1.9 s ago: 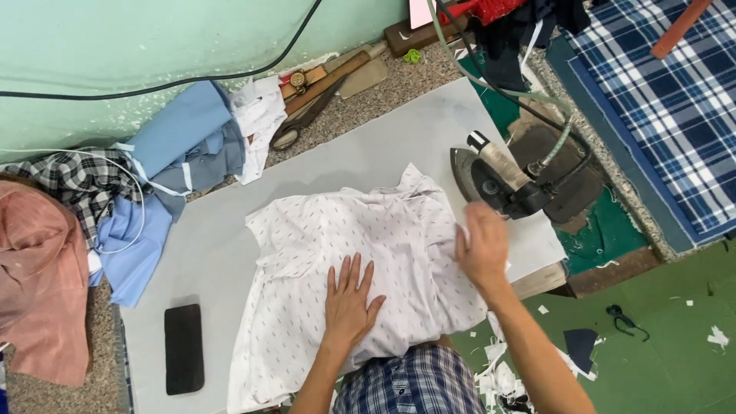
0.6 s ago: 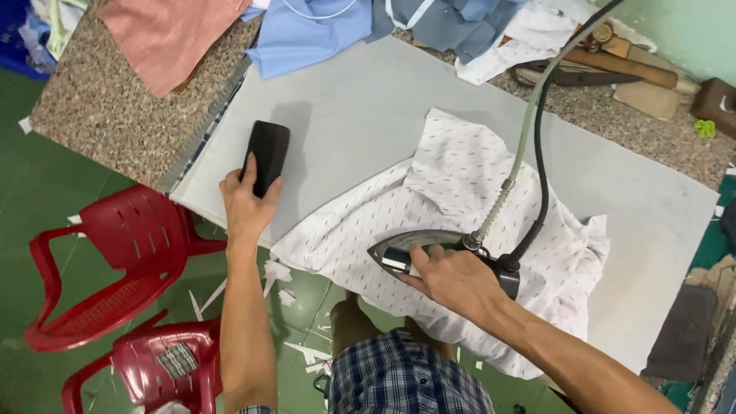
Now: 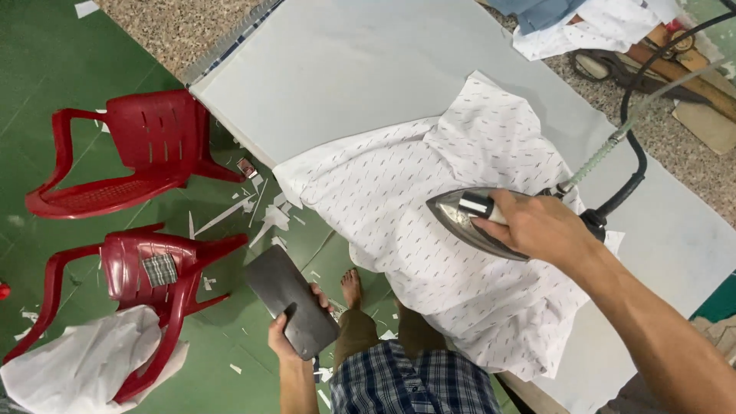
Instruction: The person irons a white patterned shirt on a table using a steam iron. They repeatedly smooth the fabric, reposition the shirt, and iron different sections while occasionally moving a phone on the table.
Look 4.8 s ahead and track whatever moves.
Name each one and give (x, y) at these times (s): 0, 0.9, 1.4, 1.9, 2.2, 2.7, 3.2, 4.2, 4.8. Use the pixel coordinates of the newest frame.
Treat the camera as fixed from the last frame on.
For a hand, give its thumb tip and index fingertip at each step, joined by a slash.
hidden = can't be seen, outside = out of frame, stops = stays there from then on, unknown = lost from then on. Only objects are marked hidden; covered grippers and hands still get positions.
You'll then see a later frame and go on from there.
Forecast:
white patterned shirt: (454, 224) (454, 224) (454, 224) (454, 224) (454, 224) (454, 224) (454, 224) (472, 224) (474, 227)
steam iron: (506, 221) (460, 229) (446, 290) (482, 382) (603, 383) (660, 342) (650, 344) stops
black phone-like block: (291, 302) (291, 341) (285, 292) (438, 241) (511, 232) (490, 230) (379, 204) (316, 70) (316, 70)
left hand: (284, 315)/(304, 284) (282, 353)/(305, 319) (256, 289)/(304, 270) (440, 261)/(455, 228) (504, 251)/(523, 221) (484, 253)/(503, 219) (366, 227)/(395, 202) (378, 171)/(369, 165) (413, 228)/(442, 203)
right hand: (478, 225)/(489, 198) (418, 246)/(438, 229) (402, 314)/(423, 286) (471, 376)/(498, 367) (643, 377)/(646, 388) (658, 377)/(707, 375) (545, 324)/(568, 335) (549, 159)/(544, 170) (469, 232)/(494, 218)

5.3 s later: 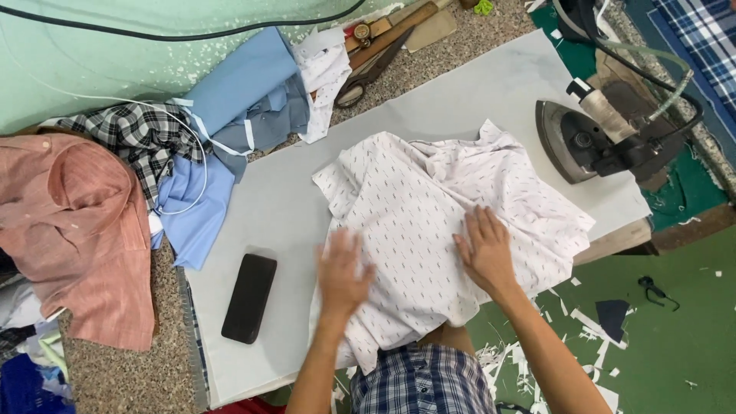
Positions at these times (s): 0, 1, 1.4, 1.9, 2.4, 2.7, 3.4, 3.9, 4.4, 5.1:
white patterned shirt: (431, 236) (430, 237) (430, 237) (430, 237) (430, 237) (430, 237) (430, 237) (428, 243) (430, 261) (434, 241)
steam iron: (589, 138) (538, 190) (393, 273) (471, 233) (599, 156) (580, 136) stops
black phone-like block: (248, 298) (378, 356) outside (385, 335) (421, 243) (420, 239) (258, 283) (257, 270) stops
left hand: (367, 263)/(351, 236) (377, 349)/(354, 343) outside/(388, 401) (390, 333)/(366, 328) (447, 245)/(434, 223) (448, 242)/(432, 221) (281, 293)/(264, 270) (345, 254)/(335, 253) (306, 303)/(305, 285) (395, 332)/(376, 307)
right hand: (453, 235)/(463, 215) (517, 197)/(505, 169) (366, 308)/(368, 276) (442, 243)/(456, 229) (589, 130)/(604, 134) (564, 115)/(585, 100) (469, 299)/(480, 284) (457, 314)/(460, 309) (423, 355)/(429, 340) (459, 313)/(480, 266)

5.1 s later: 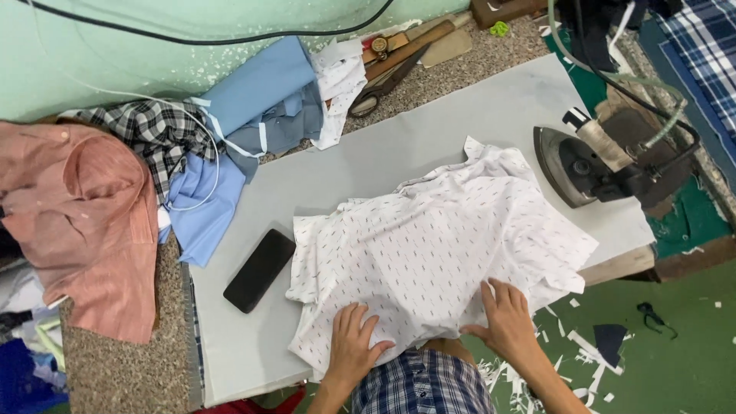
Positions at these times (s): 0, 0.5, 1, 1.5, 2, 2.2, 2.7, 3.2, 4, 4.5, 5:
white patterned shirt: (437, 253) (433, 254) (435, 267) (428, 268) stops
steam iron: (589, 163) (589, 163) (589, 163) (589, 163) (589, 163) (589, 163) (582, 166) (486, 217) (431, 227) (484, 221) (424, 235)
left hand: (393, 341)/(376, 315) (394, 343)/(385, 344) (433, 309)/(423, 273) (423, 253)/(400, 227) (436, 258)/(411, 230) (461, 251)/(432, 224) (564, 243)/(547, 212) (403, 258)/(376, 239) (408, 260)/(367, 240) (410, 257)/(369, 236) (282, 264)/(250, 246)
right hand: (458, 326)/(481, 281) (477, 329)/(472, 325) (444, 289)/(441, 267) (437, 227)/(438, 208) (431, 245)/(430, 224) (462, 239)/(461, 221) (595, 156)/(594, 140) (474, 221)/(471, 194) (399, 227)/(414, 219) (459, 204)/(478, 196) (394, 218)/(416, 210)

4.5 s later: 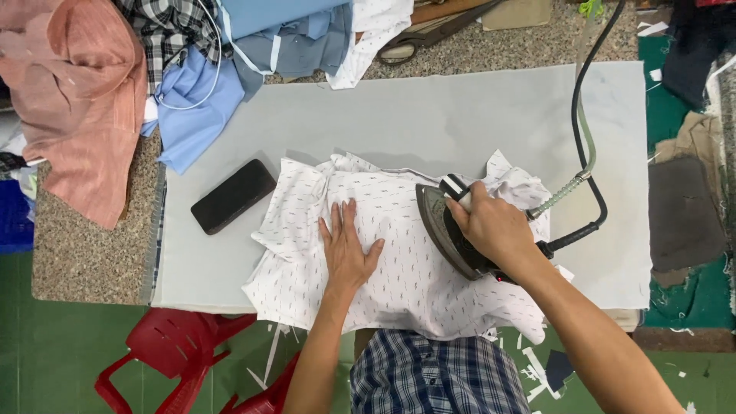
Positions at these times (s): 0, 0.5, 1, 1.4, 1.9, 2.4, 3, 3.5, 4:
steam iron: (471, 230) (403, 224) (409, 279) (501, 303) (630, 259) (618, 209) (626, 213) stops
black phone-like block: (232, 197) (232, 197) (213, 200) (397, 246) (576, 165) (579, 134) stops
left hand: (382, 239)/(348, 203) (251, 200)/(225, 170) (225, 223)/(205, 198) (401, 271)/(389, 241) (565, 188)/(566, 156) (553, 160)/(560, 127) (318, 188)/(314, 164) (330, 189)/(331, 179) (333, 199)/(334, 177)
right hand: (450, 206)/(475, 202) (374, 197)/(403, 194) (372, 298)/(381, 274) (477, 302)/(494, 279) (650, 245)/(662, 230) (645, 190)/(659, 175) (555, 277)/(588, 265) (411, 317)/(427, 311) (418, 319)/(425, 316)

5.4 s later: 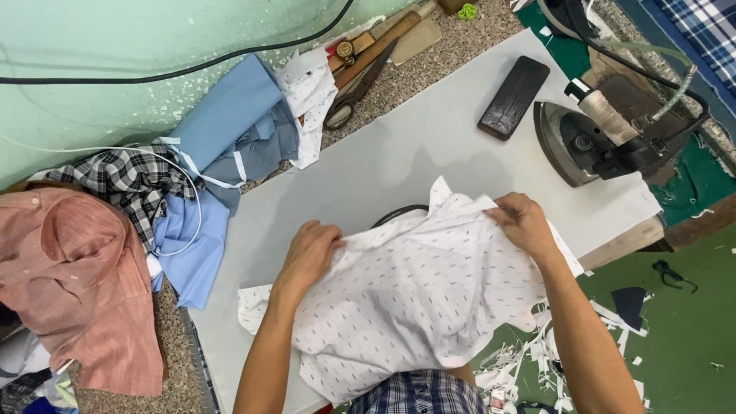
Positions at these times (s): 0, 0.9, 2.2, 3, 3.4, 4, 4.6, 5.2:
white patterned shirt: (408, 293) (418, 275) (407, 287) stops
steam iron: (587, 138) (587, 138) (587, 138) (593, 142) (482, 259) (417, 276) (462, 266) (415, 306)
left hand: (344, 242)/(338, 243) (395, 359)/(392, 361) (457, 288)/(441, 243) (434, 296)/(410, 280) (422, 296)/(377, 278) (396, 334)/(346, 320) (406, 317)/(362, 302) (369, 384)/(321, 374)
right hand: (483, 209)/(487, 207) (497, 342)/(484, 330) (450, 264)/(452, 238) (586, 132)/(587, 117) (458, 275)/(453, 243) (388, 307)/(399, 284) (428, 278)/(440, 252) (383, 343)/(391, 317)

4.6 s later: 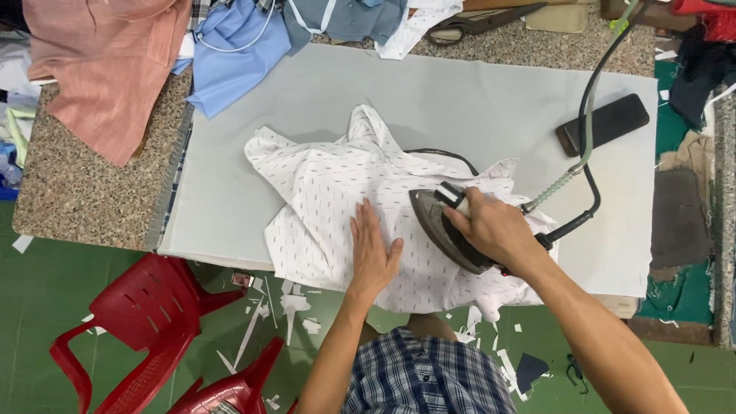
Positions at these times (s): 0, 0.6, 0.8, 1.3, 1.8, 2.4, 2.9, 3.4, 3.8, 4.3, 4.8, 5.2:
white patterned shirt: (391, 224) (391, 224) (391, 224) (391, 224) (391, 224) (391, 224) (391, 224) (391, 224) (398, 237) (409, 211) (404, 217) (395, 220)
steam iron: (471, 230) (414, 233) (443, 218) (507, 231) (624, 226) stops
black phone-like block: (603, 124) (603, 124) (603, 124) (603, 124) (616, 127) (489, 148) (472, 238) (386, 86) (404, 70) stops
left hand: (399, 238)/(367, 204) (341, 263)/(301, 231) (390, 244)/(352, 209) (414, 236)/(387, 200) (605, 165)/(596, 121) (473, 182)/(488, 142) (447, 259)/(463, 237) (376, 115)/(382, 87) (442, 155)/(448, 138) (474, 91)/(467, 79) (379, 188)/(388, 145) (369, 223)/(384, 203)
right hand: (445, 216)/(465, 204) (375, 239)/(395, 224) (408, 219)/(428, 209) (484, 227)/(500, 223) (633, 205)/(644, 204) (618, 232)/(650, 216) (533, 243)/(561, 238) (505, 312)/(529, 312) (499, 271)/(522, 269) (561, 221)/(570, 217) (432, 291)/(471, 279) (412, 288)/(426, 283)

